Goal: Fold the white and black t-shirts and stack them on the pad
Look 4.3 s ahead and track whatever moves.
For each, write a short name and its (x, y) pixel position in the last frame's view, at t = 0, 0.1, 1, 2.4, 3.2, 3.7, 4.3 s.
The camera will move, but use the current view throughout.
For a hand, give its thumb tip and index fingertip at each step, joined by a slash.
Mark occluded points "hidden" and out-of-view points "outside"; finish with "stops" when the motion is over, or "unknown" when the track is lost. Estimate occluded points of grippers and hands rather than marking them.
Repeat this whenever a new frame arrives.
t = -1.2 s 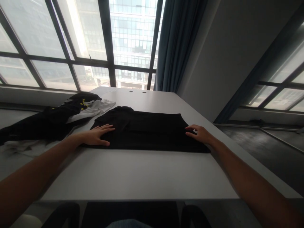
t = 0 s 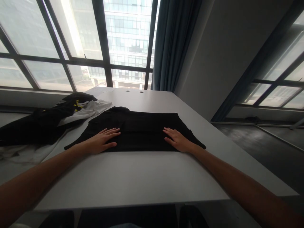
plain black t-shirt: (140, 131) (140, 131) (142, 138) (147, 147) stops
left hand: (117, 144)/(122, 134) (116, 143)/(120, 132) (105, 135)/(106, 130) (112, 140)/(110, 141) (112, 142)/(103, 143) (109, 151)/(100, 149) (119, 144)/(122, 132)
right hand: (165, 138)/(161, 129) (165, 139)/(162, 130) (177, 133)/(174, 132) (181, 129)/(185, 122) (192, 122)/(189, 121) (194, 133)/(195, 135) (182, 134)/(181, 128)

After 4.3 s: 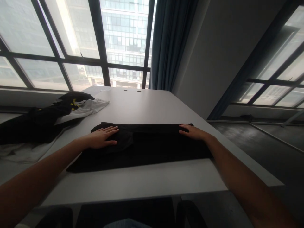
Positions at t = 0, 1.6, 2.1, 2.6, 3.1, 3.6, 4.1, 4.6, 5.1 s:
plain black t-shirt: (145, 144) (145, 130) (144, 126) (144, 127) (144, 129) (145, 127) (145, 127) (143, 128) (141, 134)
left hand: (117, 142)/(119, 130) (99, 136)/(91, 135) (101, 128)/(94, 127) unknown
right hand: (179, 131)/(178, 126) (195, 136)/(201, 135) (191, 124)/(193, 123) (195, 130)/(194, 126) (194, 132)/(192, 126) (175, 131)/(173, 129) (176, 130)/(174, 129) (178, 127)/(179, 123) (179, 127)/(178, 123)

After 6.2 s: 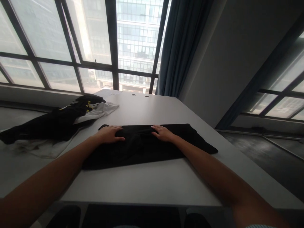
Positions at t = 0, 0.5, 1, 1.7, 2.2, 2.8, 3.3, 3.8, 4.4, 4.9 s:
plain black t-shirt: (146, 144) (148, 141) (150, 138) (165, 130) (155, 130) (149, 130) (149, 132) (150, 132) (151, 141) (147, 130)
left hand: (125, 139)/(123, 129) (124, 135)/(122, 125) (125, 132)/(126, 125) (125, 138)/(127, 133) (130, 139)/(131, 133) (134, 151)/(139, 141) (130, 150)/(135, 142) (127, 144)/(129, 145) (128, 142)/(127, 142) (132, 130)/(129, 127)
right hand: (151, 132)/(151, 127) (174, 129)/(175, 125) (151, 139)/(148, 130) (157, 123)/(159, 121) (152, 127)/(161, 124) (160, 136)/(160, 130) (162, 134)/(160, 131) (174, 143)/(166, 139) (170, 142)/(167, 141) (162, 134)/(162, 130)

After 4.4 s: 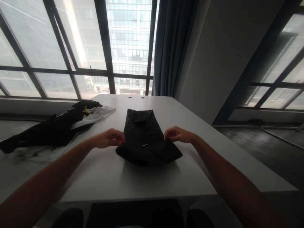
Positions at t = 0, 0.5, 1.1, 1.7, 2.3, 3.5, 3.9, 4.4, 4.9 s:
plain black t-shirt: (146, 139) (143, 130) (142, 131) (142, 131) (142, 131) (142, 131) (144, 139) (139, 134) (139, 134)
left hand: (124, 142)/(124, 142) (128, 130)/(126, 128) (127, 144)/(126, 141) (126, 144)/(125, 142) (129, 143)/(127, 141) (123, 137)/(126, 137) (121, 142)/(124, 142) (123, 135)/(122, 129) (123, 136)/(124, 129)
right hand: (165, 138)/(163, 138) (158, 132)/(158, 128) (160, 138)/(158, 136) (161, 141)/(159, 138) (161, 141)/(159, 137) (164, 135)/(159, 136) (165, 138)/(163, 138) (156, 133)/(154, 130) (158, 135)/(155, 132)

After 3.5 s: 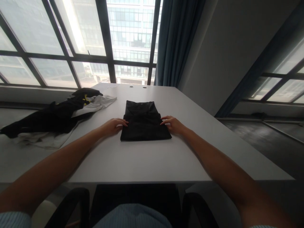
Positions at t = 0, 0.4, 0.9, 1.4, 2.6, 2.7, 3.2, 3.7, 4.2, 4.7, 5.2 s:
plain black t-shirt: (143, 122) (145, 128) (141, 123) (140, 123) (135, 136) (135, 137) (133, 136) (181, 116) (203, 115) (209, 117) (213, 118)
left hand: (124, 127)/(128, 128) (123, 131)/(126, 132) (125, 125)/(123, 119) (124, 126)/(125, 119) (137, 136)/(139, 128) (135, 134)/(136, 126) (128, 124)/(129, 118) (126, 127)/(126, 124) (125, 129)/(126, 124) (122, 126)/(123, 122) (80, 104)/(74, 108)
right hand: (166, 126)/(160, 126) (167, 129)/(165, 129) (158, 124)/(156, 120) (160, 126)/(157, 123) (148, 133)/(145, 126) (148, 133)/(145, 125) (145, 138)/(140, 128) (185, 120)/(183, 116) (192, 120)/(193, 117) (199, 120)/(202, 117) (185, 118)/(186, 116)

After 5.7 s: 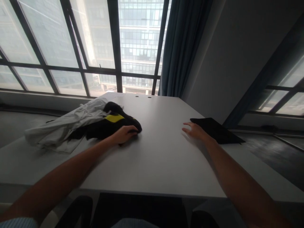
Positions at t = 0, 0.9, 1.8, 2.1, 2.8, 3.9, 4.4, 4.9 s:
black t-shirt with yellow and white print: (108, 125) (140, 131) (144, 136) (149, 137) (149, 130) (155, 126) (152, 127) (156, 128)
left hand: (137, 132)/(138, 131) (139, 147)/(141, 135) (115, 125)/(114, 126) (115, 123)/(114, 126) (113, 105)/(110, 108) (134, 117)/(132, 113) (130, 137)/(128, 133) (115, 142)/(119, 139)
right hand: (183, 128)/(182, 124) (166, 132)/(161, 133) (182, 123)/(181, 124) (197, 111)/(195, 116) (194, 95)/(195, 95) (173, 126)/(174, 124) (174, 132)/(176, 128) (204, 139)/(195, 133)

